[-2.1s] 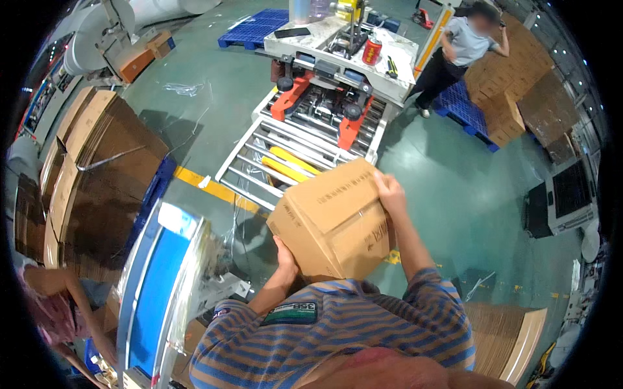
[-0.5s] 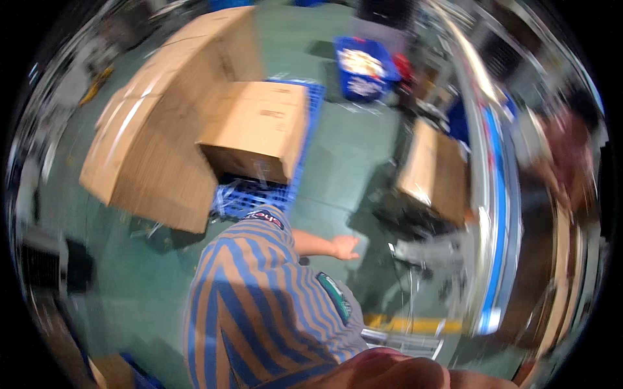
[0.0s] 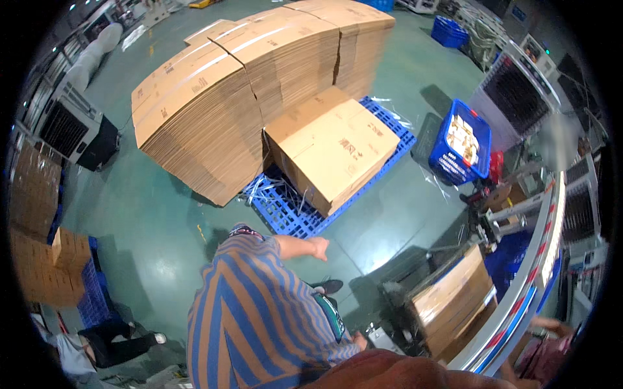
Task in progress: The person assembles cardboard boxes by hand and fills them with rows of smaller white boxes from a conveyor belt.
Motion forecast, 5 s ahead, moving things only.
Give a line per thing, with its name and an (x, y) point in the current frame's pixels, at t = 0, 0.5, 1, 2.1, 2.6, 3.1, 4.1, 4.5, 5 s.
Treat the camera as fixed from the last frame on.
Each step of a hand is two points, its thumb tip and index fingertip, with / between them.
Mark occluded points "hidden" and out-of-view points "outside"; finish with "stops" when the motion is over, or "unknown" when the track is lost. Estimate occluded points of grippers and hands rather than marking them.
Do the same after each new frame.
brown cardboard box: (333, 144) (340, 148) (341, 146) (537, 274) (548, 264) (544, 260) (499, 283) (527, 258) (518, 268)
left hand: (324, 262)/(323, 247) (320, 206)/(332, 202) (315, 205)/(323, 206) (547, 230)/(552, 226) (544, 268)/(538, 266) (525, 286)/(532, 291) (498, 276)/(498, 275) (513, 264)/(507, 269) (490, 255)/(492, 261)
right hand: (358, 332)/(352, 335) (404, 290)/(400, 296) (399, 249)/(400, 255) (508, 322)/(506, 330) (519, 321)/(504, 349) (516, 291)/(528, 302) (469, 344)/(460, 355) (447, 342)/(446, 328) (503, 297)/(493, 313)

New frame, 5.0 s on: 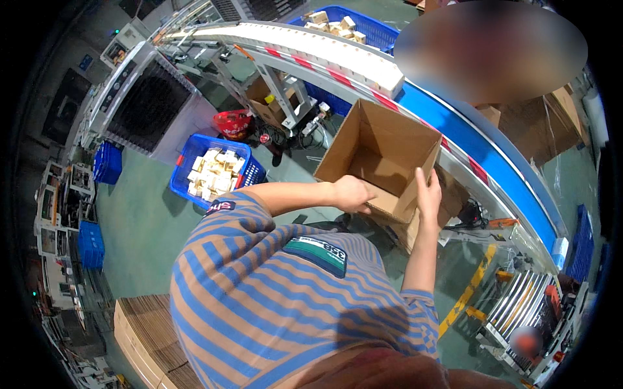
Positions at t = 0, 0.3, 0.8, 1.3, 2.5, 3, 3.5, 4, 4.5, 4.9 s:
brown cardboard box: (382, 163) (371, 167) (377, 180) (372, 172) stops
stack of small white boxes: hidden hidden (401, 107) (402, 108) (407, 94) (374, 174) (367, 198) (363, 182) stops
row of small white boxes: hidden hidden hidden hidden hidden hidden (341, 76) (358, 83) (417, 100) (390, 164)
left hand: (361, 211)/(367, 197) (331, 150)/(335, 120) (347, 160)/(333, 144) (382, 83)/(372, 62) (364, 48)/(378, 65) (353, 128)/(347, 144) (369, 189)/(370, 181) (332, 58)/(321, 47) (388, 71)/(389, 66) (369, 159)/(368, 132)
right hand: (417, 170)/(432, 168) (420, 189)/(421, 185) (424, 209)/(432, 216) (444, 129)/(449, 133) (440, 91)/(433, 95) (417, 174)/(418, 182) (376, 185)/(380, 182) (408, 108)/(418, 103) (433, 99)/(446, 106) (391, 172)/(413, 171)

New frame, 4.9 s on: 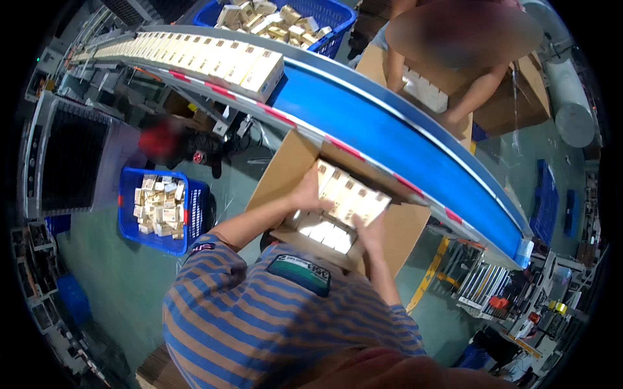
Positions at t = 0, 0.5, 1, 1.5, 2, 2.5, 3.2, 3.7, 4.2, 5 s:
row of small white boxes: (350, 194) (355, 204) (345, 189) (337, 180) (337, 180) (337, 180) hidden hidden hidden hidden
stack of small white boxes: hidden hidden (288, 85) (316, 90) (358, 99) (249, 73) (367, 179) (325, 228) stops
row of small white boxes: hidden hidden hidden hidden hidden hidden hidden (216, 58) (232, 67) (381, 125)
left hand: (330, 208)/(324, 170) (346, 204)/(350, 191) (330, 218)/(339, 195) (277, 76)/(256, 56) (313, 75)/(315, 62) (197, 32)/(209, 44) (319, 155)/(326, 139) (332, 213)/(336, 197) (208, 53)/(187, 52) (353, 113)/(332, 72)
right hand: (356, 217)/(378, 208) (351, 200)/(357, 190) (335, 218)/(348, 200) (336, 118)/(351, 97) (388, 112)/(386, 110) (290, 77)/(293, 77) (439, 216)/(427, 198) (346, 206)/(355, 191) (373, 143)/(377, 135) (414, 150)/(432, 136)

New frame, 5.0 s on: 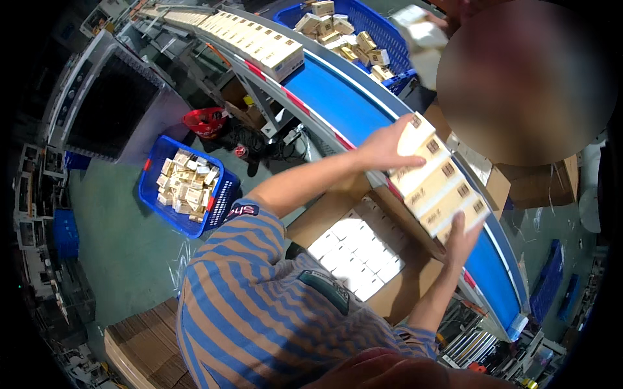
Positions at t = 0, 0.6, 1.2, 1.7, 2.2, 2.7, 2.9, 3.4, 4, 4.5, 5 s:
brown cardboard box: (358, 248) (358, 248) (358, 248) (350, 258) (363, 264) (374, 279) (389, 287) (438, 371) (487, 356) (504, 362) (496, 364)
row of small white boxes: (438, 183) (384, 236) (393, 247) hidden hidden hidden hidden hidden hidden hidden hidden
left hand: (420, 165)/(408, 119) (386, 230)/(381, 210) (318, 297)/(332, 286) (350, 265)/(367, 238) (353, 226)/(351, 222) (347, 231)/(354, 230) (369, 236)/(370, 238) (439, 329)/(433, 329) (481, 339)/(481, 328) (497, 350)/(501, 340) (422, 348)/(414, 343)
right hand: (458, 213)/(476, 204) (396, 250)/(404, 238) (412, 244)/(440, 235) (405, 292)/(423, 288) (380, 274)/(397, 276) (401, 290)/(409, 294) (417, 305)/(411, 303) (450, 381)/(444, 380) (493, 344)/(494, 345) (495, 349)/(502, 350) (451, 345)/(457, 338)

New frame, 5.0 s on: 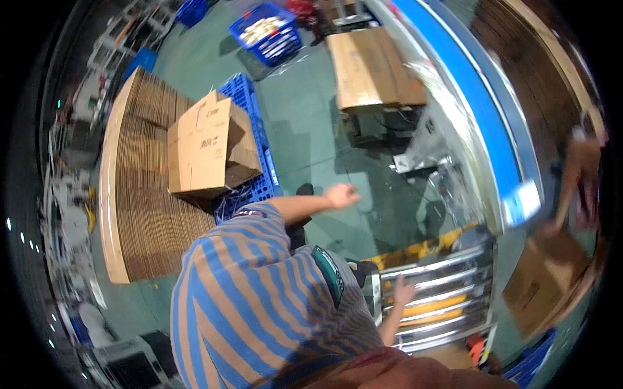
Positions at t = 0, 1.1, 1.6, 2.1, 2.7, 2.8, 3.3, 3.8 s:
brown cardboard box: (200, 146) (161, 75) outside outside outside outside outside (342, 19)
left hand: (358, 198)/(353, 190) (177, 76)/(173, 76) outside outside outside (343, 3)/outside outside (337, 32)/(342, 42)
right hand: (399, 274)/(412, 280) (270, 98)/(284, 97) outside outside (339, 3)/(365, 1) (295, 3)/(320, 4) outside (383, 69)/(389, 78)

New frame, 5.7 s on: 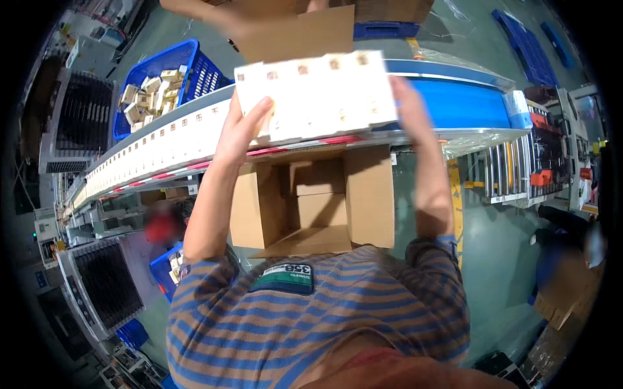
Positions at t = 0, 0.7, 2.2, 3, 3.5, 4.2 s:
stack of small white boxes: (315, 97) (334, 138) (303, 217) stops
row of small white boxes: hidden hidden (317, 158) (318, 176) (304, 174) (304, 174)
row of small white boxes: hidden hidden (199, 134) (199, 134) (199, 134) (163, 143)
left hand: (275, 96)/(266, 84) (252, 150)/(277, 125) (275, 172)/(251, 129) (315, 206)/(308, 178) (253, 160)/(235, 144) (154, 124)/(166, 118)
right hand: (390, 81)/(382, 78) (434, 132)/(407, 125) (355, 167)/(376, 123) (325, 192)/(328, 168) (320, 159)/(320, 137) (247, 97)/(252, 88)

